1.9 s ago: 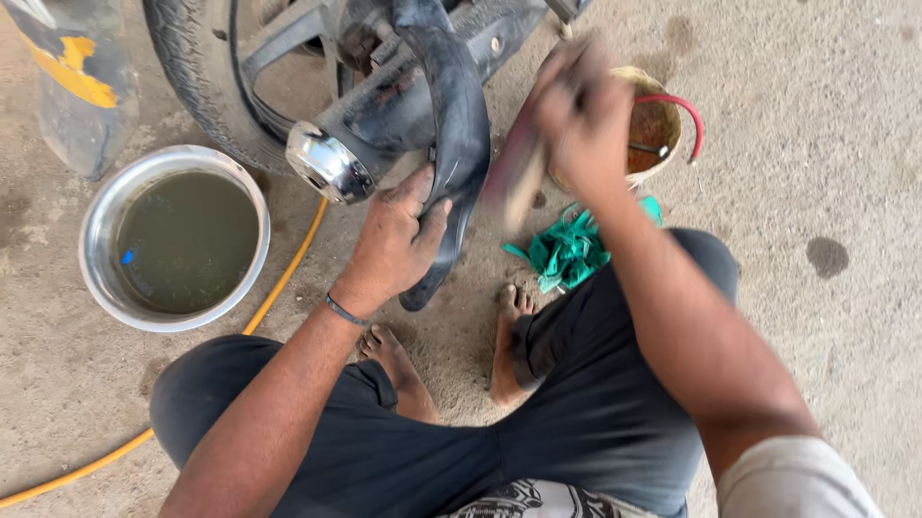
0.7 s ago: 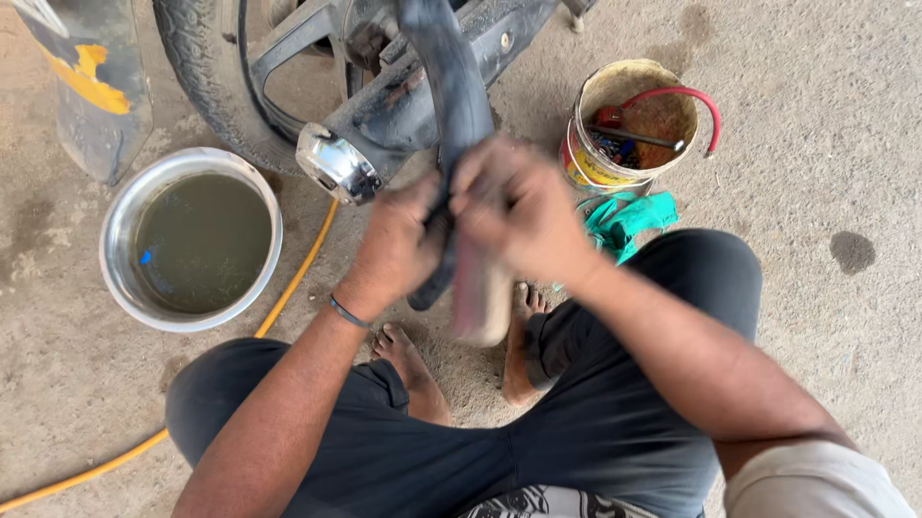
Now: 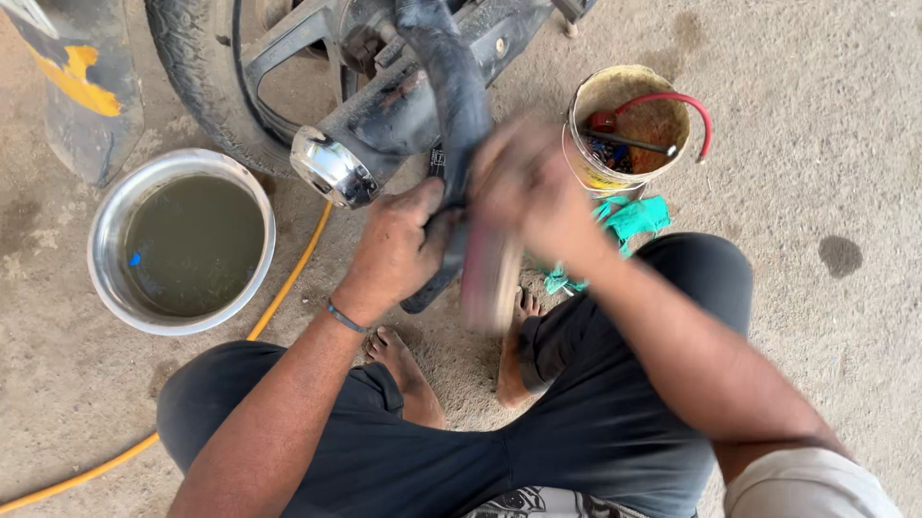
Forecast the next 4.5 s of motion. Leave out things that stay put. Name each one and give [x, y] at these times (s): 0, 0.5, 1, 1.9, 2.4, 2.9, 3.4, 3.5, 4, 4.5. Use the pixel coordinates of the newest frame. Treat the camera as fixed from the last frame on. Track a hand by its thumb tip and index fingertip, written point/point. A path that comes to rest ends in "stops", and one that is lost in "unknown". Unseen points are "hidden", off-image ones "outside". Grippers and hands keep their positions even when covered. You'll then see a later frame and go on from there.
black rubber inner tube: [464, 122] [463, 120] [461, 137] [463, 107] [461, 139] [455, 122] [464, 122] [470, 145] [478, 128] [472, 130]
wooden sanding block with reddish sandpaper: [493, 252] [492, 194] [532, 146] [486, 240] [529, 120] [487, 251] [498, 178] [526, 129] [489, 281] [509, 167]
left hand: [449, 212]/[443, 202] [450, 210]/[443, 203] [452, 209]/[440, 204] [445, 221]/[454, 192] [450, 218]/[447, 184] [448, 220]/[439, 186] [453, 225]/[456, 185] [458, 223]/[454, 191] [451, 218]/[455, 182] [446, 226]/[452, 191]
right hand: [497, 152]/[500, 139] [506, 145]/[504, 133] [528, 114]/[528, 104] [497, 168]/[501, 159] [530, 90]/[528, 84] [495, 142]/[498, 131] [503, 129]/[504, 113] [530, 92]/[531, 81] [505, 154]/[501, 155] [517, 118]/[520, 110]

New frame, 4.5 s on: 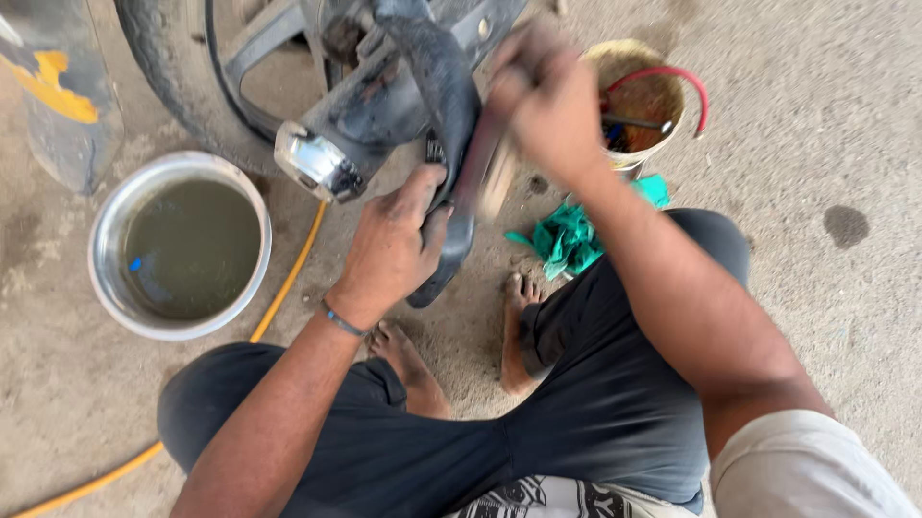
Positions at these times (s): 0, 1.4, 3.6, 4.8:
black rubber inner tube: [455, 115] [450, 74] hidden [278, 133]
wooden sanding block with reddish sandpaper: [494, 151] [473, 209] hidden [375, 230]
left hand: [435, 216]/[438, 179] [430, 197]/[437, 151] unknown
right hand: [500, 100]/[502, 91] [473, 143]/[471, 131] [366, 99]/[378, 86] [367, 141]/[369, 120]

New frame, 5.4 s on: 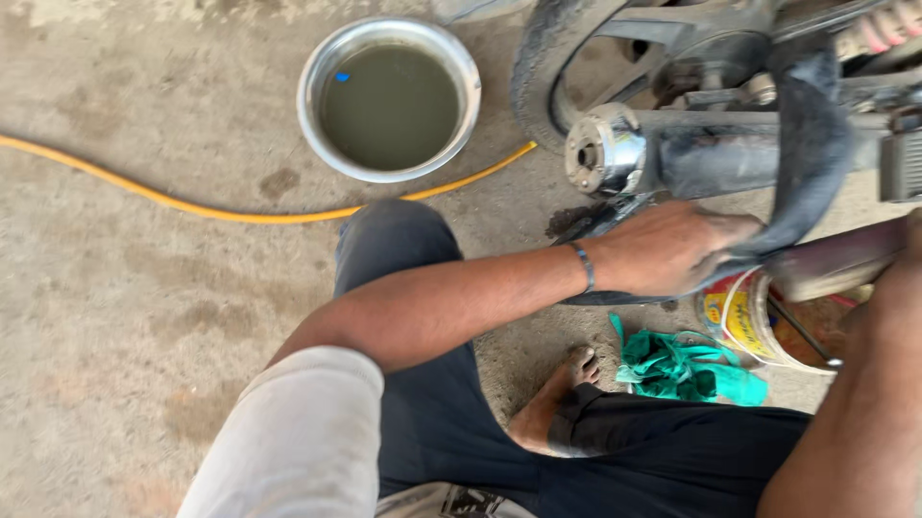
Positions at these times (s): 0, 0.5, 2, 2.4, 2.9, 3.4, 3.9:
black rubber inner tube: [810, 165] [822, 177] [744, 217] [737, 212] [739, 218] [749, 211] [718, 226]
wooden sanding block with reddish sandpaper: [853, 256] [730, 316] [713, 290] [746, 258] [768, 286] [671, 318] [798, 266]
left hand: [713, 265]/[758, 235] [722, 261]/[761, 236] [699, 260]/[702, 242] [692, 249]/[696, 235] [697, 255]/[703, 245] [690, 260]/[697, 250] [670, 275]/[678, 262]
right hand: [874, 239]/[861, 233] [841, 256]/[844, 261] [784, 253]/[795, 259] [802, 235]/[806, 228] [840, 241]/[845, 240] [764, 269]/[779, 258] [833, 252]/[839, 241]

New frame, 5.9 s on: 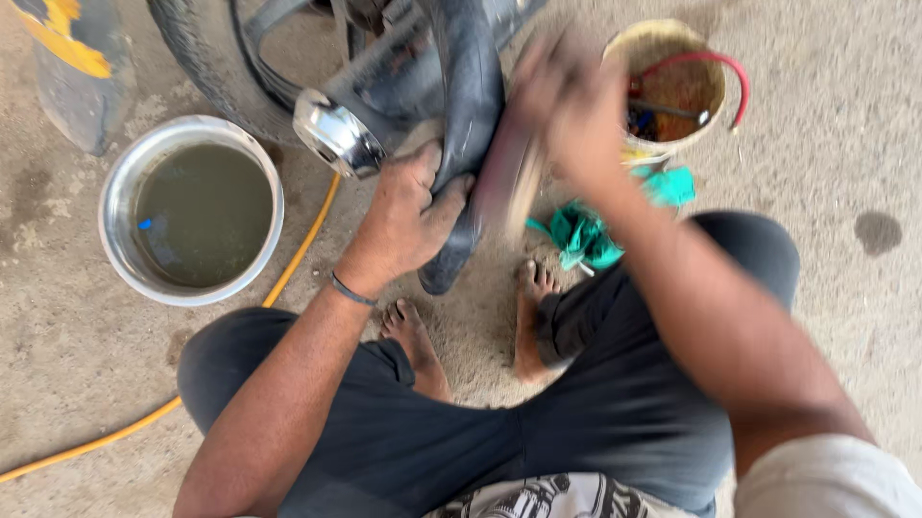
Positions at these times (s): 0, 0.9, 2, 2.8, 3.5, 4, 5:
wooden sanding block with reddish sandpaper: [514, 165] [544, 143] [560, 152] [497, 255] [495, 244] [540, 130] [544, 112]
left hand: [472, 183]/[463, 165] [470, 181]/[469, 151] [477, 199]/[471, 176] [467, 176]/[470, 140] [465, 170]/[466, 148] [477, 178]/[479, 160] [469, 196]/[461, 186]
right hand: [555, 80]/[552, 75] [560, 81]/[556, 71] [573, 70]/[567, 67] [529, 143]/[523, 136] [526, 123]/[528, 104] [557, 79]/[558, 76] [565, 69]/[564, 66]

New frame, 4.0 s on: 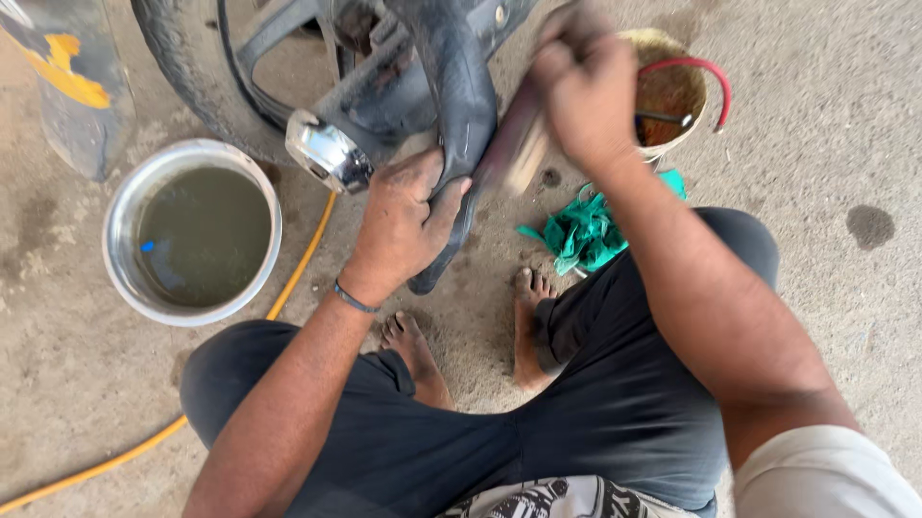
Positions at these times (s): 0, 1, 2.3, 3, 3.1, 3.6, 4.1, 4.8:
wooden sanding block with reddish sandpaper: [521, 127] [525, 109] [488, 215] [496, 240] [527, 127] [538, 137] [491, 233] [501, 222]
left hand: [460, 177]/[461, 159] [455, 195]/[447, 185] [457, 187]/[451, 177] [461, 184]/[459, 170] [461, 190]/[461, 176] [456, 183]/[452, 165] [460, 188]/[449, 176] [454, 183]/[452, 162]
right hand: [535, 75]/[536, 72] [542, 65]/[541, 61] [513, 118]/[512, 114] [531, 122]/[524, 119] [554, 80]/[549, 80] [552, 80]/[554, 61] [518, 121]/[513, 120] [511, 106]/[514, 99]

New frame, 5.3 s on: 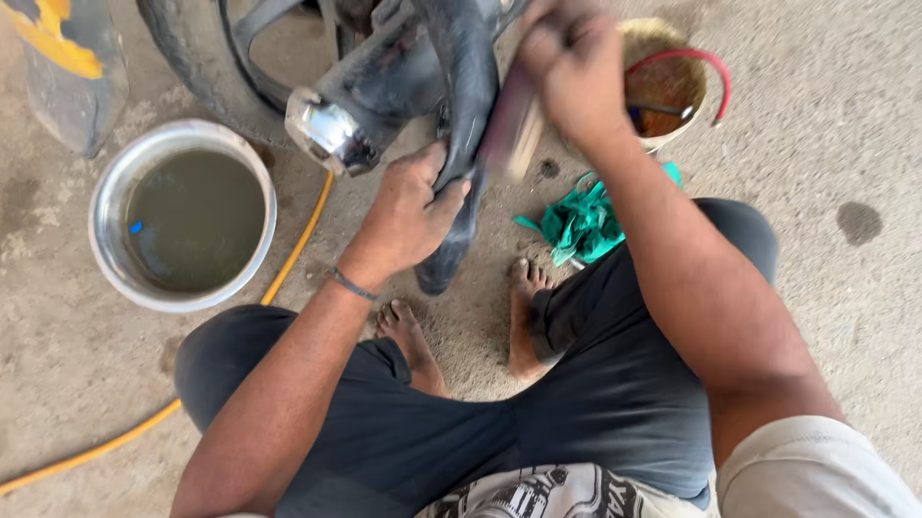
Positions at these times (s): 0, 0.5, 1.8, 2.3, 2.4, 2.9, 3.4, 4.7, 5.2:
black rubber inner tube: [470, 101] [460, 104] [479, 94] [478, 109] [480, 108] [482, 90] [490, 97] [475, 76] [481, 114]
wooden sanding block with reddish sandpaper: [519, 111] [546, 106] [502, 201] [562, 97] [523, 210] [512, 177] [574, 106] [497, 211] [548, 109]
left hand: [462, 187]/[461, 166] [459, 176]/[455, 150] [469, 178]/[472, 155] [471, 175]/[468, 158] [469, 173]/[468, 153] [470, 182]/[471, 161] [484, 187]/[472, 175] [466, 194]/[463, 181] [471, 194]/[458, 186]
right hand: [535, 59]/[531, 57] [550, 64]/[547, 57] [533, 115]/[531, 111] [582, 63]/[576, 54] [570, 94]/[564, 82] [527, 114]/[527, 106] [583, 65]/[575, 56] [516, 142]/[516, 133] [545, 67]/[541, 64]

